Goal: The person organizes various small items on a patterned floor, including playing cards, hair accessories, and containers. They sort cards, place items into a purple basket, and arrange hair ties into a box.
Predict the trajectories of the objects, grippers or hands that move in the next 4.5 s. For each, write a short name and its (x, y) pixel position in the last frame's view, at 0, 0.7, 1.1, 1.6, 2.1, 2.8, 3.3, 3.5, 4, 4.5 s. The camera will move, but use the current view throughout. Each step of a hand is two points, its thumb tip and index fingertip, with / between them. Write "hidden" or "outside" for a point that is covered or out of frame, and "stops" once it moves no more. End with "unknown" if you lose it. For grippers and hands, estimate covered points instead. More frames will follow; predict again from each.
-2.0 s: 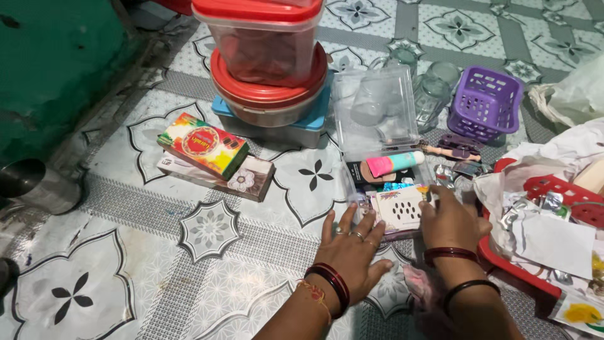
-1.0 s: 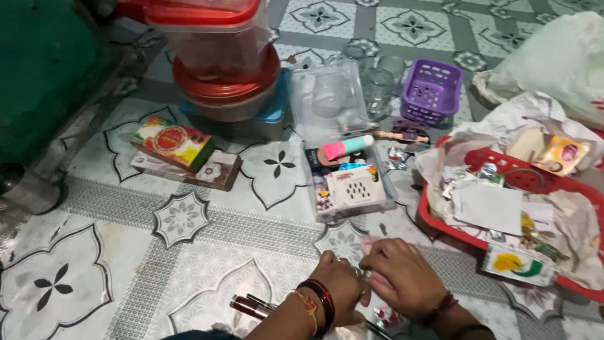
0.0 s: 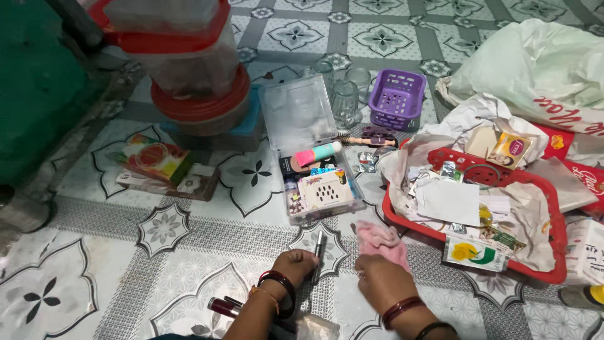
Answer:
silver and black cosmetic tube: (319, 253) (319, 249) (317, 248) (318, 246) (305, 191) hidden hidden hidden hidden hidden
red blister pack: (352, 273) (344, 254) (348, 246) (436, 186) stops
maroon lipstick tube: (224, 307) (224, 307) (224, 307) (224, 307) (224, 307) (251, 278) (269, 259) (278, 254) (286, 208) (297, 176)
thin purple makeup brush: (342, 318) (342, 318) (342, 318) (342, 318) (342, 318) (342, 318) (285, 254) (310, 240) (339, 166) (317, 177)
left hand: (316, 260)/(316, 261) (316, 258)/(314, 259) (315, 256)/(315, 256) (318, 254)/(316, 255) (310, 201)/(306, 200) (253, 262)/(249, 243) (260, 265)/(254, 258) (271, 264)/(266, 258) (291, 224)/(279, 222) (302, 179)/(292, 175)
right hand: (358, 280)/(359, 271) (354, 247)/(348, 240) (363, 246)/(357, 237) (387, 227)/(383, 218) (354, 249)/(352, 234) (289, 303)/(287, 278) (304, 274)/(307, 271) (318, 252)/(320, 250) (347, 185)/(352, 178) (337, 200)/(339, 189)

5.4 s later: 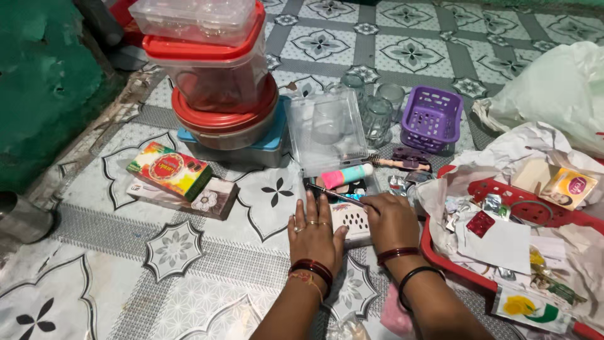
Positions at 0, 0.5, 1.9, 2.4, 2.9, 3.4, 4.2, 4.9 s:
thin purple makeup brush: (337, 195) (338, 190) (344, 211) (344, 211) (344, 211) (339, 210) (333, 207) (340, 211)
blue and silver blister pack: (397, 185) (397, 185) hidden (386, 194) (383, 208) (375, 206) (353, 200) (385, 203)
left hand: (344, 228)/(320, 196) (337, 230)/(318, 196) (345, 222)/(318, 193) (328, 226)/(319, 198) (326, 228)/(320, 199) (326, 229)/(326, 211) (331, 227)/(331, 211) (325, 228)/(321, 209)
right hand: (369, 207)/(365, 200) (371, 196)/(364, 190) (374, 203)/(383, 189) (397, 196)/(394, 186) (392, 219)/(394, 207) (383, 218)/(387, 208) (365, 209)/(367, 199) (397, 217)/(396, 206)

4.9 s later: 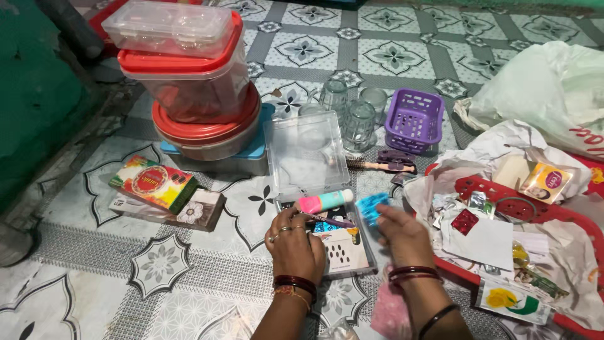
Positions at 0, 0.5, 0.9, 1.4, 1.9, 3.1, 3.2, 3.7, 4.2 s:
clear hinged plastic box: (316, 202) (316, 202) (316, 202) (316, 202) (316, 202) (319, 202) (319, 202) (325, 232) (324, 230)
blue and silver blister pack: (373, 207) (478, 212) stops
small clear plastic packet: (340, 331) (340, 331) outside outside (333, 221) (316, 226) (315, 226) (323, 224) (323, 224)
left hand: (311, 236)/(307, 217) (317, 240)/(313, 226) (307, 272)/(320, 252) (315, 281)/(319, 261) (315, 225)/(308, 208) (250, 162)/(273, 166) (248, 161)/(276, 164) (290, 233)/(276, 207) (286, 259)/(276, 244)
right hand: (384, 221)/(383, 210) (373, 231)/(374, 216) (320, 330)/(329, 306) (346, 321)/(346, 313) (356, 216)/(358, 208) (318, 249)/(324, 213) (318, 248)/(323, 213) (378, 254)/(379, 231) (375, 253)/(370, 254)

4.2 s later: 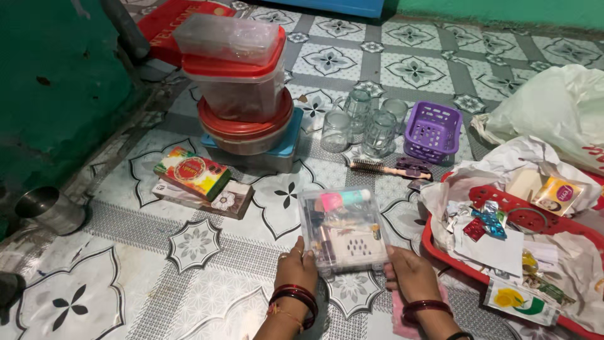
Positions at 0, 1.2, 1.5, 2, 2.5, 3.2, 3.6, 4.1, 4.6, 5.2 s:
clear hinged plastic box: (343, 229) (345, 230) (345, 229) (301, 229) (230, 262) (179, 266) stops
pink cloth: (408, 312) (408, 312) (408, 312) (408, 312) (408, 312) (374, 250) (405, 168) (416, 162) (382, 218) (335, 245)
purple plastic basket: (432, 131) (432, 131) (432, 131) (432, 131) (432, 131) (432, 131) (432, 131) (436, 129) (399, 147) (358, 225)
left hand: (309, 252)/(299, 238) (320, 269)/(325, 239) (334, 283)/(328, 243) (344, 268)/(350, 226) (273, 267)/(280, 242) (360, 257)/(348, 221) (384, 244)/(359, 208) (385, 248)/(362, 215) (369, 210)/(353, 191) (317, 228)/(305, 218)
right hand: (392, 254)/(385, 255) (384, 270)/(386, 244) (381, 278)/(381, 243) (353, 267)/(348, 250) (386, 288)/(388, 259) (380, 223)/(373, 214) (405, 159)/(419, 134) (421, 142)/(425, 140) (389, 190)/(390, 185) (331, 231)/(331, 234)

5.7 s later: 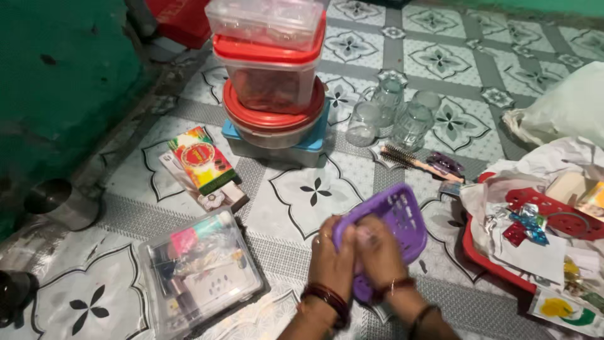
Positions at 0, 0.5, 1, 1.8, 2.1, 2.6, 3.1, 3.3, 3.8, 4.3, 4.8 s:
pink cloth: (364, 236) (359, 253) (369, 264) (352, 294) (356, 273) (364, 234) (372, 246) (357, 243) (406, 239) stops
purple plastic basket: (382, 231) (379, 238) (380, 258) (381, 233) (388, 221) (377, 229) (376, 234) (374, 238) (327, 219) stops
round hairbrush with peach handle: (420, 163) (420, 163) (420, 163) (420, 163) (420, 163) (420, 163) (420, 163) (420, 163) (420, 163) (399, 145) (377, 148)
left hand: (351, 229)/(339, 221) (351, 226)/(344, 218) (358, 225)/(350, 217) (358, 228)/(345, 221) (366, 229)/(347, 206) (357, 224)/(336, 201) (351, 221)/(340, 194) (340, 221)/(333, 202) (322, 220)/(308, 193) (351, 234)/(352, 208) (332, 217)/(324, 188)
right hand: (358, 232)/(351, 238) (359, 224)/(354, 212) (381, 265)/(361, 250) (358, 302)/(343, 270) (338, 255)/(353, 226) (345, 254)/(355, 219) (386, 239)/(384, 224) (360, 235)/(351, 229) (402, 225)/(403, 228) (412, 179)/(412, 153) (390, 181)/(388, 161)

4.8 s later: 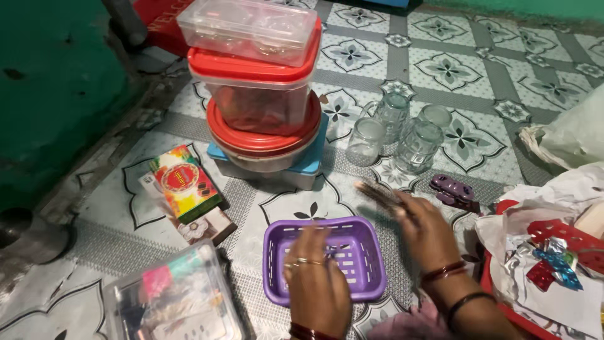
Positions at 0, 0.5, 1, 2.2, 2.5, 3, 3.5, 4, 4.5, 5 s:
round hairbrush with peach handle: (389, 201) (321, 250) (308, 249) (296, 249) (296, 249) (296, 249) (296, 249) (306, 263) (312, 262) (310, 257)
purple hair claw clip: (452, 188) (452, 188) (452, 188) (439, 185) (405, 199) (357, 241) (333, 251) hidden hidden hidden
long brown blister strip: (460, 203) (460, 203) (460, 203) (460, 203) (460, 203) (460, 203) (460, 203) (405, 219) (401, 232) (554, 248)
left hand: (331, 262)/(322, 227) (298, 265)/(264, 229) (297, 268)/(269, 229) (357, 284)/(341, 245) (356, 282)/(340, 245) (341, 245)/(321, 215) (311, 245)/(302, 224) (350, 261)/(342, 258) (349, 273)/(346, 248) (356, 281)/(357, 257)
right hand: (400, 215)/(398, 191) (324, 255)/(307, 231) (338, 251)/(325, 236) (425, 200)/(453, 178) (400, 211)/(417, 193) (377, 236)/(363, 241) (330, 270)/(330, 236) (404, 235)/(415, 209) (412, 235)/(408, 222) (426, 228)/(426, 215)

